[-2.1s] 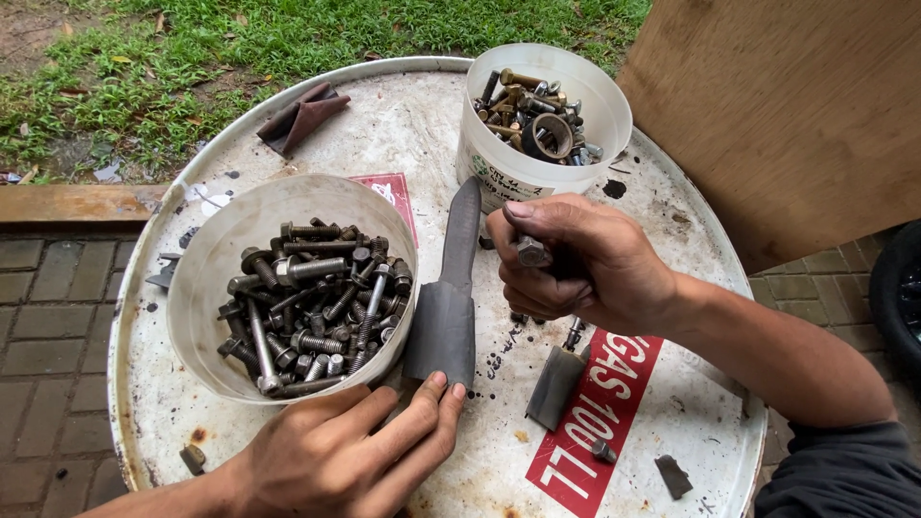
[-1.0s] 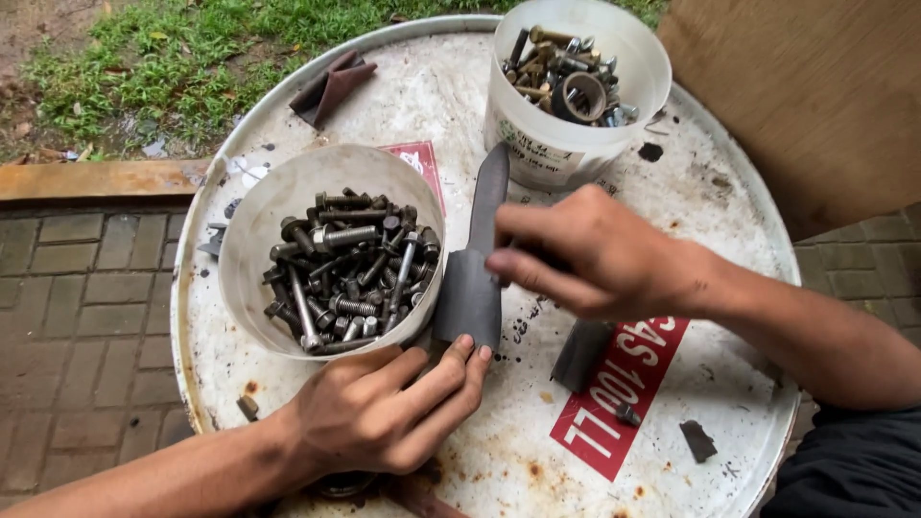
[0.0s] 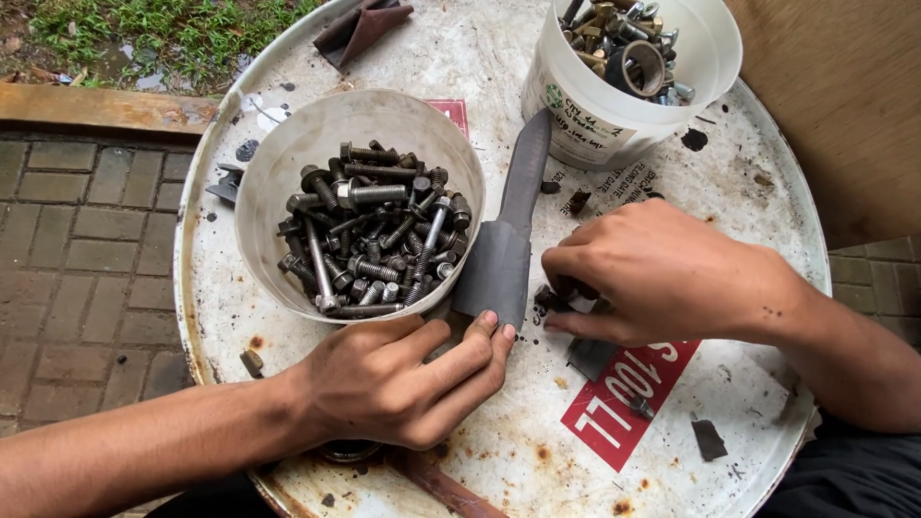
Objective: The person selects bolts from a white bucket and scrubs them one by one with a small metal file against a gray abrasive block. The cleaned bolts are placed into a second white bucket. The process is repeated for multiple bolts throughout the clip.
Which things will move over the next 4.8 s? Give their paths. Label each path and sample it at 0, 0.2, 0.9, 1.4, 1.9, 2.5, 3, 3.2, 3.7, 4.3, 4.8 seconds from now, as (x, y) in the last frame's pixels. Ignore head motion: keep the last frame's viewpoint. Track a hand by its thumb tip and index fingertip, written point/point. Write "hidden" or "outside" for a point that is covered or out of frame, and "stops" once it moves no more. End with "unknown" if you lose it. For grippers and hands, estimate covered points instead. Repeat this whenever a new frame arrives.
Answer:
dark steel hex-head bolt: (554, 301) (552, 284) (508, 267) (502, 296) (496, 273) (493, 289) (505, 257) (509, 245) (507, 263) (504, 284) (508, 298)
left hand: (495, 350)/(500, 333) (493, 350)/(499, 337) (501, 348)/(493, 342) (488, 351)/(486, 345) (491, 347)/(493, 338) (488, 357)/(485, 347) (491, 366)/(477, 349) (492, 341)/(492, 335) (490, 357)/(484, 354) (491, 344)/(490, 342) (487, 355)/(489, 345)
right hand: (546, 330)/(585, 296) (561, 306)/(583, 300) (501, 284)/(486, 257) (501, 316)/(479, 286) (493, 284)/(473, 265) (494, 307)/(476, 286) (489, 301)/(468, 292) (502, 257)/(485, 239) (494, 319)/(476, 308) (501, 302)/(495, 283) (491, 316)/(494, 295)

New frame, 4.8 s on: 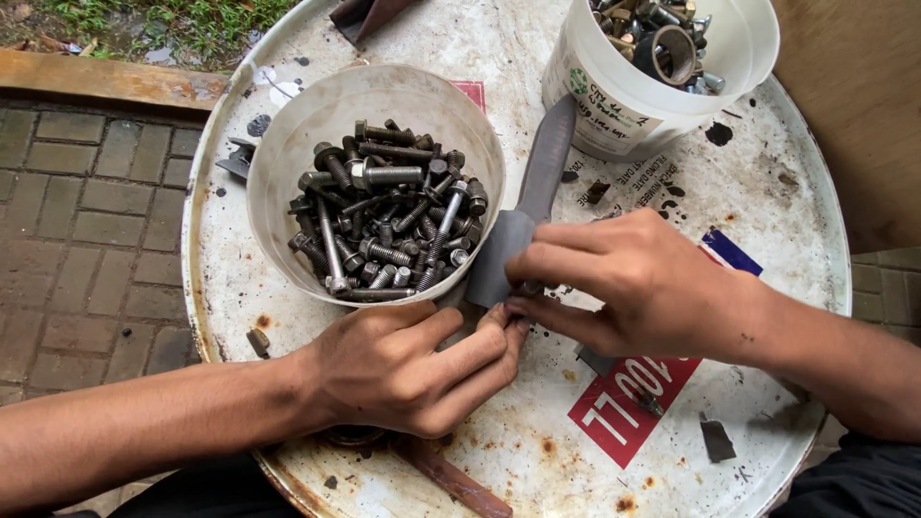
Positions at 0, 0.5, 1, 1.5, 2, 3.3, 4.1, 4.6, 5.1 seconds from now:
dark steel hex-head bolt: (528, 288) (541, 227) (543, 231) (534, 262) (543, 219) (519, 284) (533, 239) (537, 210) (532, 237)
right hand: (510, 305)/(514, 283) (522, 251)/(537, 231) (533, 254)/(534, 224) (534, 279)/(530, 263) (537, 237)/(537, 234) (526, 304)/(510, 294) (533, 253)/(524, 255) (532, 233)/(531, 217) (529, 254)/(526, 249)

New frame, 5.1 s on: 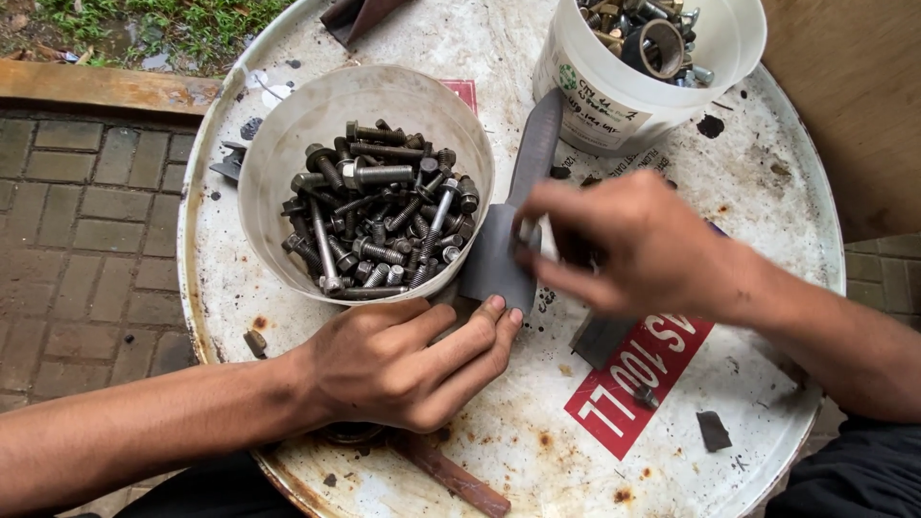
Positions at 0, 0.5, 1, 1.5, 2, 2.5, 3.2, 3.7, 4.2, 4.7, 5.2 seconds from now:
dark steel hex-head bolt: (525, 236) (509, 281) (514, 261) (525, 219) (530, 235) (525, 258) (531, 209) (526, 241) (602, 182) (561, 227) (566, 219)
right hand: (522, 253)/(519, 247) (520, 294)/(506, 290) (515, 276)/(506, 282) (524, 234)/(518, 232) (524, 250)/(522, 246) (521, 274)/(517, 256) (521, 232)/(529, 214) (526, 258)/(517, 262) (587, 203)/(617, 163) (561, 244)/(599, 217) (559, 244)/(558, 219)

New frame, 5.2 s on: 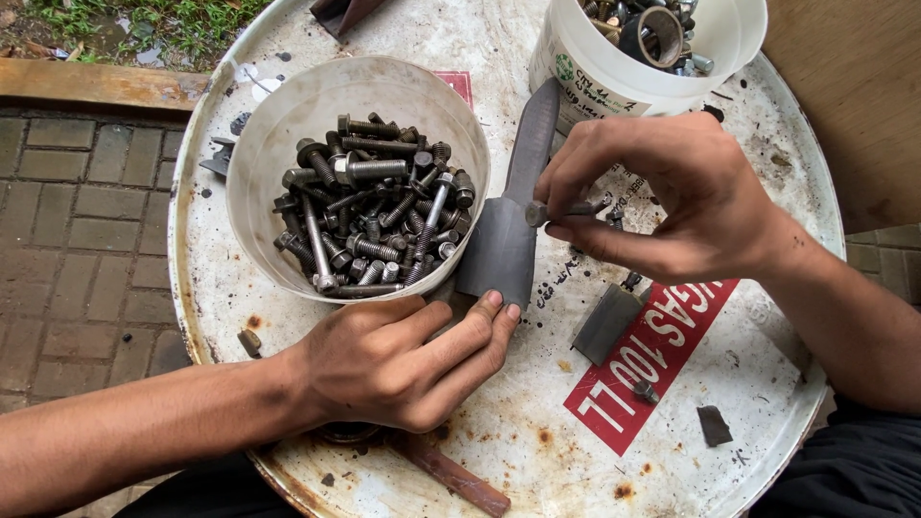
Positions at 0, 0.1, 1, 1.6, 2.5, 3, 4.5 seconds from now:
dark steel hex-head bolt: (561, 211) (565, 215) (522, 238) (516, 266) (521, 290) (535, 237) (504, 259)
right hand: (554, 237)/(553, 212) (540, 231)/(541, 223) (521, 250)/(509, 241) (519, 282)/(503, 280) (529, 308)/(514, 292) (532, 251)/(531, 243) (512, 270)/(487, 268)

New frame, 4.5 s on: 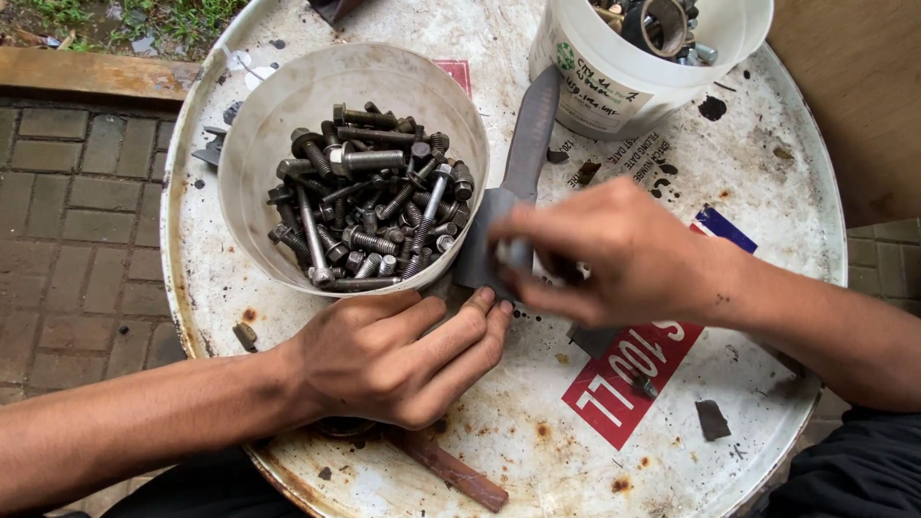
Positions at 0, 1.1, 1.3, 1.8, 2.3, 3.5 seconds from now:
dark steel hex-head bolt: (505, 253) (505, 210) (509, 200) (516, 270) (531, 283) (513, 270)
left hand: (489, 325)/(498, 312) (499, 322)/(498, 308) (498, 316)/(498, 307) (491, 320)/(498, 307) (493, 321)/(493, 309) (493, 316)/(474, 328)
right hand: (513, 265)/(488, 262) (509, 221)/(499, 216) (513, 223)/(508, 204) (521, 296)/(506, 284) (533, 302)/(534, 308) (518, 285)/(501, 282)

